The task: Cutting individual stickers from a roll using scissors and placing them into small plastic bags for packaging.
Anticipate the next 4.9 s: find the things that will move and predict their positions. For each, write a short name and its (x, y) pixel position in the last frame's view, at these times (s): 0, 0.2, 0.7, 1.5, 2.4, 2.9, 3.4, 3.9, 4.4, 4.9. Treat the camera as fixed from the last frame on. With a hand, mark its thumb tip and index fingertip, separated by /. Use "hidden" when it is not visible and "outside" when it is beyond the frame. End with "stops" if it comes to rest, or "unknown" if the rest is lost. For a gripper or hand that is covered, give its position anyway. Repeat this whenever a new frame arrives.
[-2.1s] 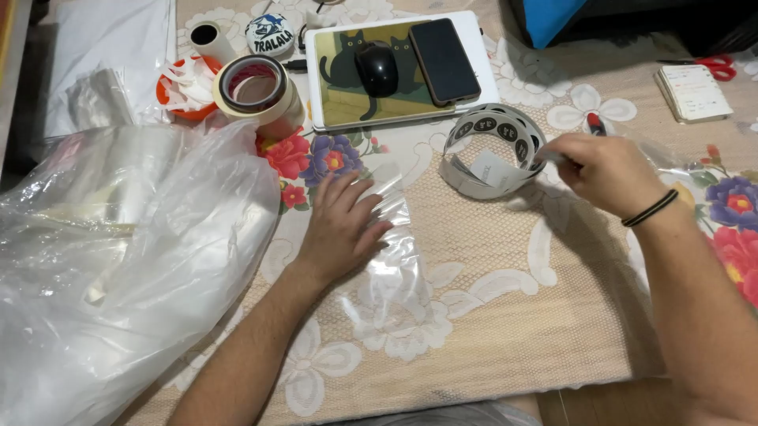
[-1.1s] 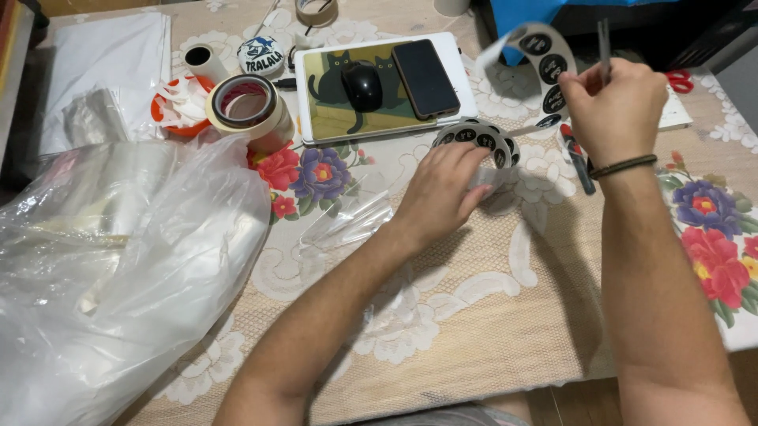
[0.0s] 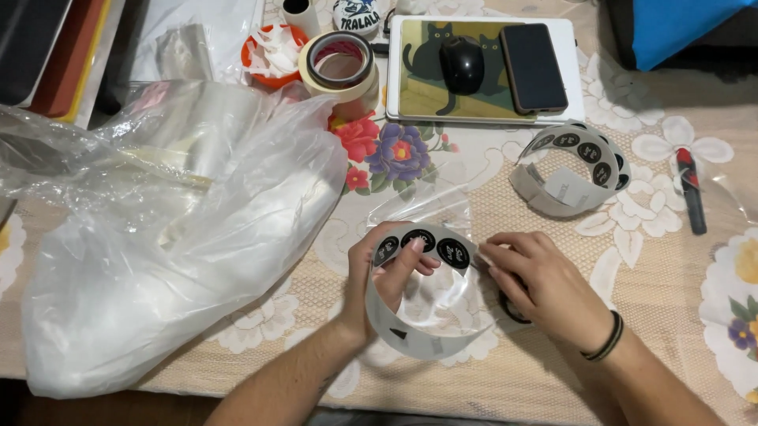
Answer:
black-handled scissors: (507, 303) (507, 303) (507, 303) (509, 280) (511, 305) (510, 301) (509, 303) (512, 306) stops
strip of black Sub Zero stickers: (417, 246) (429, 254) (438, 274) (415, 289) (409, 300) stops
left hand: (419, 237)/(427, 233) (442, 252)/(451, 245) (455, 287)/(480, 280) (462, 263)/(500, 228) (454, 281)/(498, 240) (452, 280)/(494, 237) (452, 280)/(494, 237) (454, 286)/(495, 239) stops
right hand: (492, 269)/(480, 250) (474, 286)/(475, 247) (507, 259)/(505, 243) (513, 295)/(498, 266) (483, 350)/(509, 339) (482, 346)/(505, 337) (481, 348)/(504, 340) stops

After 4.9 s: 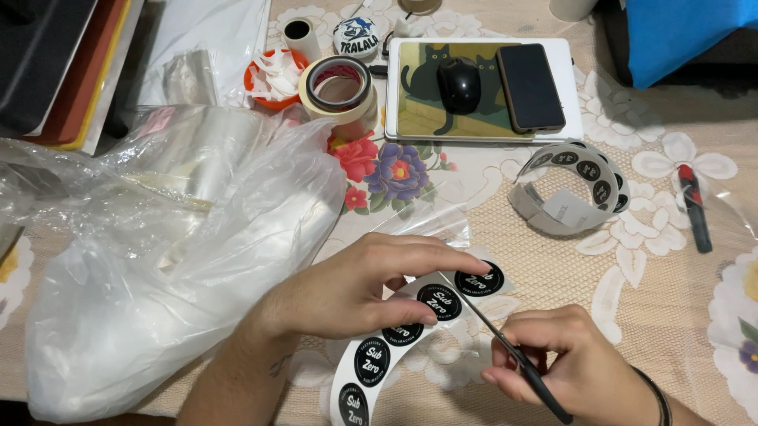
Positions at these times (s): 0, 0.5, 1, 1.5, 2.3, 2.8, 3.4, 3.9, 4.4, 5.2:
black-handled scissors: (506, 343) (578, 275) (555, 251) (544, 284) (512, 371) (510, 369) (509, 369) (508, 368) (509, 368) (516, 371)
strip of black Sub Zero stickers: (398, 331) (396, 326) (399, 352) (407, 347) (387, 367) (389, 362) (387, 364) (387, 365) (390, 366) (397, 366)
single Sub Zero sticker: hidden (494, 255) (512, 266) (488, 265) stops
left hand: (444, 318)/(483, 269) (446, 297)/(481, 249) (458, 315)/(477, 324) (450, 312)/(491, 286) (433, 350)/(489, 303) (434, 346)/(488, 297) (434, 346)/(487, 297) (434, 349)/(488, 304) (435, 348)/(487, 304) (437, 321)/(483, 293)
right hand: (480, 372)/(504, 372) (529, 313)/(549, 311) (519, 269)/(533, 270) (506, 309)/(527, 307) (486, 406)/(530, 404) (484, 400)/(528, 402) (486, 400)/(524, 404) (486, 402)/(533, 405) (489, 400)/(530, 405) (488, 398)/(523, 401)

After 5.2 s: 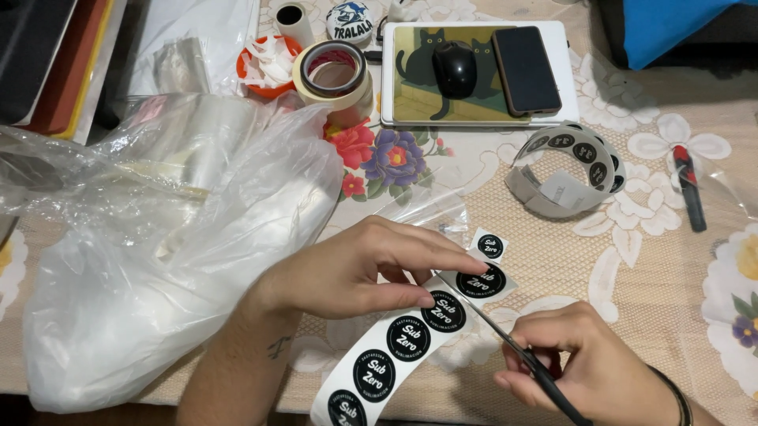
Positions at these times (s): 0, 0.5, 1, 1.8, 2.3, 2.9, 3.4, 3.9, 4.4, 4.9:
black-handled scissors: (516, 349) (542, 351) (547, 217) (540, 257) (598, 243) (532, 354) (508, 347) stops
strip of black Sub Zero stickers: (400, 343) (385, 344) (407, 322) (399, 338) (405, 324) (384, 329) (388, 340) stops
single Sub Zero sticker: hidden (478, 259) (480, 249) (500, 247) stops
left hand: (438, 299)/(484, 269) (429, 285)/(468, 245) (442, 272)/(485, 249) (455, 267)/(476, 282) (458, 295)/(493, 263) (441, 305)/(476, 264) (446, 317)/(486, 278) stops
right hand: (489, 376)/(524, 378) (510, 381)/(543, 376) (494, 253)/(527, 247) (486, 299)/(509, 290) (516, 266)/(549, 275) (497, 401)/(539, 377) (474, 376)/(515, 372) (470, 371)/(508, 370) stops

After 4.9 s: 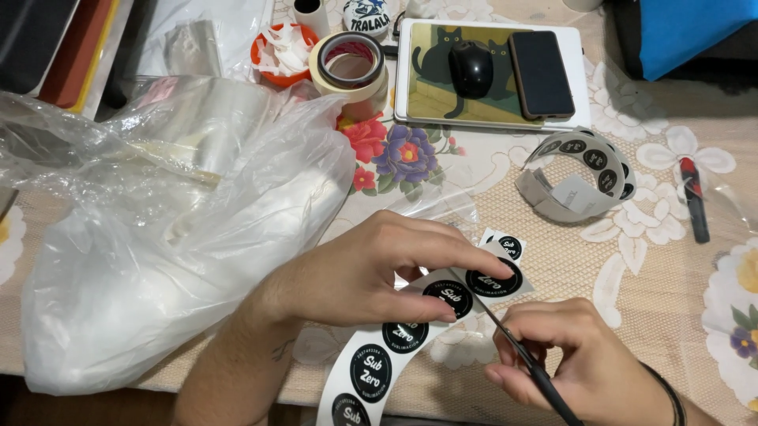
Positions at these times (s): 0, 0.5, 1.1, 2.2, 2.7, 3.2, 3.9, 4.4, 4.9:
black-handled scissors: (515, 343) (514, 344) (591, 322) (545, 298) (521, 355) (518, 349) (518, 350) (533, 354) (562, 247)
strip of black Sub Zero stickers: (403, 334) (403, 333) (380, 326) (430, 311) (424, 318) (420, 318) (421, 320) (396, 311) (423, 323)
single Sub Zero sticker: hidden hidden (478, 252) (512, 246) stops
single Sub Zero sticker: hidden hidden hidden hidden hidden hidden hidden (469, 246) (500, 266)
left hand: (464, 312)/(508, 274) (461, 313)/(503, 273) (455, 291)/(491, 247) (467, 302)/(496, 272) (455, 316)/(499, 286) (453, 317)/(497, 287) (455, 321)/(499, 290) (450, 294)/(476, 257) (471, 312)/(504, 279)
right hand: (479, 368)/(515, 373) (480, 370)/(516, 371) (533, 368)/(560, 361) (506, 324)/(530, 310) (486, 381)/(526, 377) (486, 377)/(521, 376) (485, 382)/(521, 378) (512, 400)/(548, 379) (506, 278)/(530, 277)

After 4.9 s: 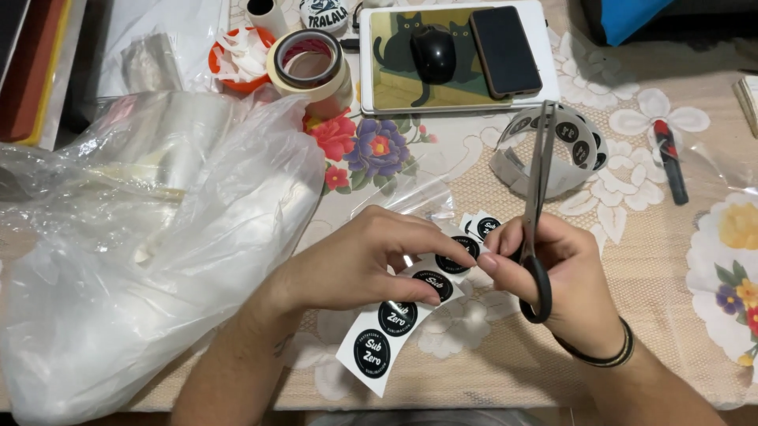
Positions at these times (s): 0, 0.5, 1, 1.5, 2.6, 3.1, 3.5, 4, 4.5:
black-handled scissors: (533, 225) (525, 201) (514, 334) (499, 332) (493, 326) (538, 224) (544, 200) (513, 243) (558, 214)
strip of black Sub Zero stickers: (397, 317) (421, 302) (409, 280) (414, 296) (414, 295) (405, 307) (410, 311) (428, 298) (443, 274)
single Sub Zero sticker: (458, 253) (489, 221) (484, 222) (484, 222) (484, 222) (484, 222) hidden hidden hidden
single Sub Zero sticker: hidden hidden hidden hidden hidden (453, 260) (489, 220) stops
left hand: (445, 301)/(473, 265) (444, 302)/(472, 256) (435, 289)/(464, 250) (440, 307)/(478, 273) (438, 306)/(477, 267) (442, 304)/(482, 262) (447, 303)/(475, 247) (456, 296)/(447, 247) (454, 280)/(467, 258)
right hand: (481, 262)/(505, 259) (504, 221)/(517, 214) (488, 375)/(532, 356) (472, 368)/(513, 356) (473, 364)/(509, 355) (482, 261)/(515, 267) (507, 227)/(519, 228) (471, 279)/(493, 273) (495, 250)/(524, 254)

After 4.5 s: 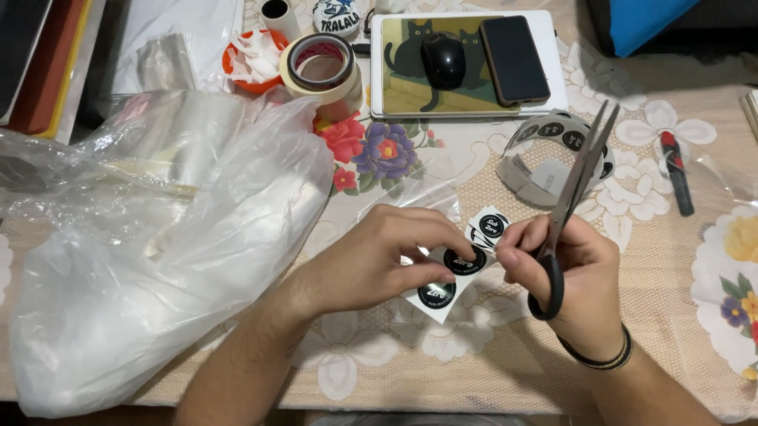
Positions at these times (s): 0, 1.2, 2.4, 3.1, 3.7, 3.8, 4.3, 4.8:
black-handled scissors: (565, 219) (506, 238) (510, 235) (505, 228) (505, 225) (510, 230) (495, 300) (565, 284)
strip of black Sub Zero stickers: (449, 276) (517, 181) (525, 183) (521, 182) (513, 176) (482, 185) (440, 273) (485, 235)
single Sub Zero sticker: hidden hidden hidden hidden hidden (549, 173) (465, 245) (490, 213)
left hand: (460, 281)/(473, 259) (498, 182)/(473, 211) (506, 185)/(474, 229) (505, 184)/(480, 228) (501, 184)/(481, 218) (506, 211)/(479, 154) (444, 268)/(478, 244) (484, 234)/(502, 211)
right hand: (501, 253)/(530, 258) (450, 263)/(477, 264) (457, 264)/(479, 263) (449, 261)/(484, 267) (448, 258)/(487, 271) (456, 259)/(496, 273) (468, 325)/(497, 324) (552, 318)/(564, 272)

